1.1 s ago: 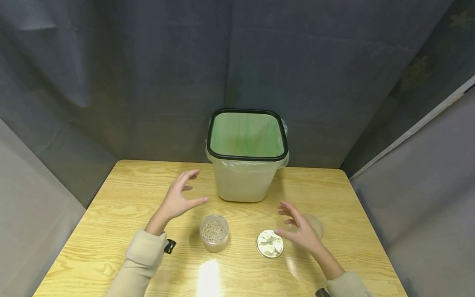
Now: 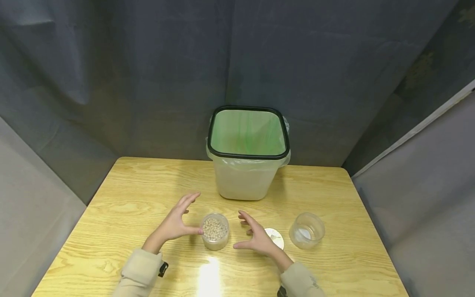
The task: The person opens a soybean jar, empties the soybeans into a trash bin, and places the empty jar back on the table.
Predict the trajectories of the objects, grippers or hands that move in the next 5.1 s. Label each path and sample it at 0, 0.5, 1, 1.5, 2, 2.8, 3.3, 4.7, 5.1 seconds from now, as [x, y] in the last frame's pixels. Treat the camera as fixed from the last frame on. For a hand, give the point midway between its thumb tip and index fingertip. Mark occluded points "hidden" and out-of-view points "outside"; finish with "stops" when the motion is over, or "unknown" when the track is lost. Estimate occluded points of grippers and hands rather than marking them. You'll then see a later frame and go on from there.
clear plastic jar of soybeans: [215, 233] [215, 233] [216, 232] [221, 225] [228, 221] [230, 217] [230, 216] [238, 216] [238, 213]
round translucent plastic lid: [215, 228] [215, 228] [215, 227] [217, 220] [222, 215] [224, 208] [225, 207] [233, 207] [233, 206]
left hand: [210, 210] [209, 212] [210, 211] [217, 210] [226, 210] [232, 205] [231, 205] [235, 203] [236, 204]
right hand: [243, 225] [229, 227] [222, 228] [227, 222] [232, 216] [234, 212] [234, 211] [243, 211] [244, 209]

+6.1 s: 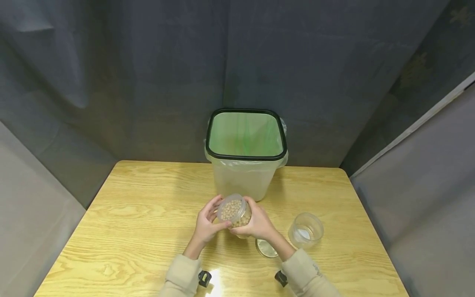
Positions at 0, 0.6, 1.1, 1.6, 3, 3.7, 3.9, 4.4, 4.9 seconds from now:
clear plastic jar of soybeans: [236, 215] [237, 218] [237, 217] [238, 218] [239, 219] [247, 218] [248, 219] [251, 219] [253, 218]
round translucent plastic lid: [231, 209] [232, 211] [232, 210] [232, 212] [224, 205] [208, 209] [206, 214] [204, 224] [209, 231]
left hand: [233, 206] [232, 207] [237, 208] [236, 210] [229, 205] [214, 210] [211, 213] [209, 222] [214, 226]
right hand: [243, 212] [242, 214] [243, 214] [243, 215] [244, 216] [254, 216] [256, 216] [257, 216] [259, 215]

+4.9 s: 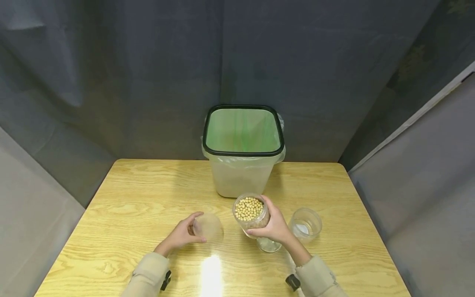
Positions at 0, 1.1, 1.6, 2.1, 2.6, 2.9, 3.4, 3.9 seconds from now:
round translucent plastic lid: [208, 228] [209, 239] stops
left hand: [213, 222] [215, 236] [213, 233] [212, 219] [210, 203] [209, 188] [205, 161] [209, 142]

